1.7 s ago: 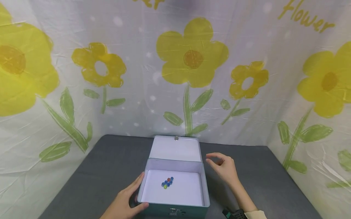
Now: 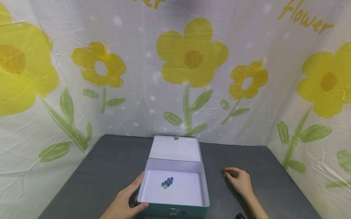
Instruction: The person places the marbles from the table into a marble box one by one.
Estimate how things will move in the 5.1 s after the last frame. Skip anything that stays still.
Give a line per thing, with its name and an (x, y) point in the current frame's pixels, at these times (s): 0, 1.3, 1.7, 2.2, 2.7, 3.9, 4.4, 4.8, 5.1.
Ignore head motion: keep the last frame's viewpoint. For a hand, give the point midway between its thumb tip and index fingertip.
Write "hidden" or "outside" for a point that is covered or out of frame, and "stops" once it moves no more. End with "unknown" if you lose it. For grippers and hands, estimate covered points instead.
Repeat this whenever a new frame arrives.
clear gray marble: hidden (220, 173) (220, 173) (223, 166) (221, 158) (190, 159) (182, 162) (175, 165) (174, 169)
right hand: (221, 171) (217, 172) (218, 171) (220, 165) (217, 158) (189, 160) (180, 161) (175, 164) (173, 168)

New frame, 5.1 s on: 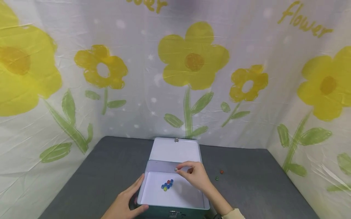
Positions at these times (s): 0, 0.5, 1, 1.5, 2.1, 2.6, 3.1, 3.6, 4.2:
clear gray marble: (175, 169) (195, 204) stops
right hand: (173, 170) (174, 173) (176, 169) (183, 168) (199, 165) (216, 166) (220, 175) (218, 180) (217, 182)

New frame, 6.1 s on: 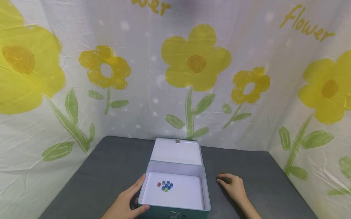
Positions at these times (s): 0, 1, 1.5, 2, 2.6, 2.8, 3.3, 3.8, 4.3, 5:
green glass marble: (217, 178) (220, 172) (212, 167) (201, 165) (189, 164) (186, 164) (180, 168) (177, 172) (174, 183) (174, 183)
right hand: (214, 178) (216, 172) (209, 167) (198, 165) (186, 164) (183, 165) (178, 167) (174, 172) (175, 171) (184, 169)

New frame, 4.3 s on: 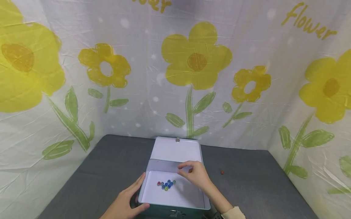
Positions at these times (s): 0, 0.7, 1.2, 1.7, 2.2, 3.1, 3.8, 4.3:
red glass marble: (222, 172) (222, 172) (222, 172) (222, 172) (222, 172) (222, 173) (223, 171) (229, 165)
right hand: (175, 170) (184, 168) (197, 168) (210, 166) (224, 167) (219, 172) (219, 171) (225, 164)

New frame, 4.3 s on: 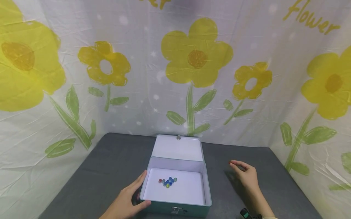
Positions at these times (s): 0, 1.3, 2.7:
red glass marble: (230, 162) (198, 160) (176, 173)
right hand: (226, 162) (196, 160) (173, 172)

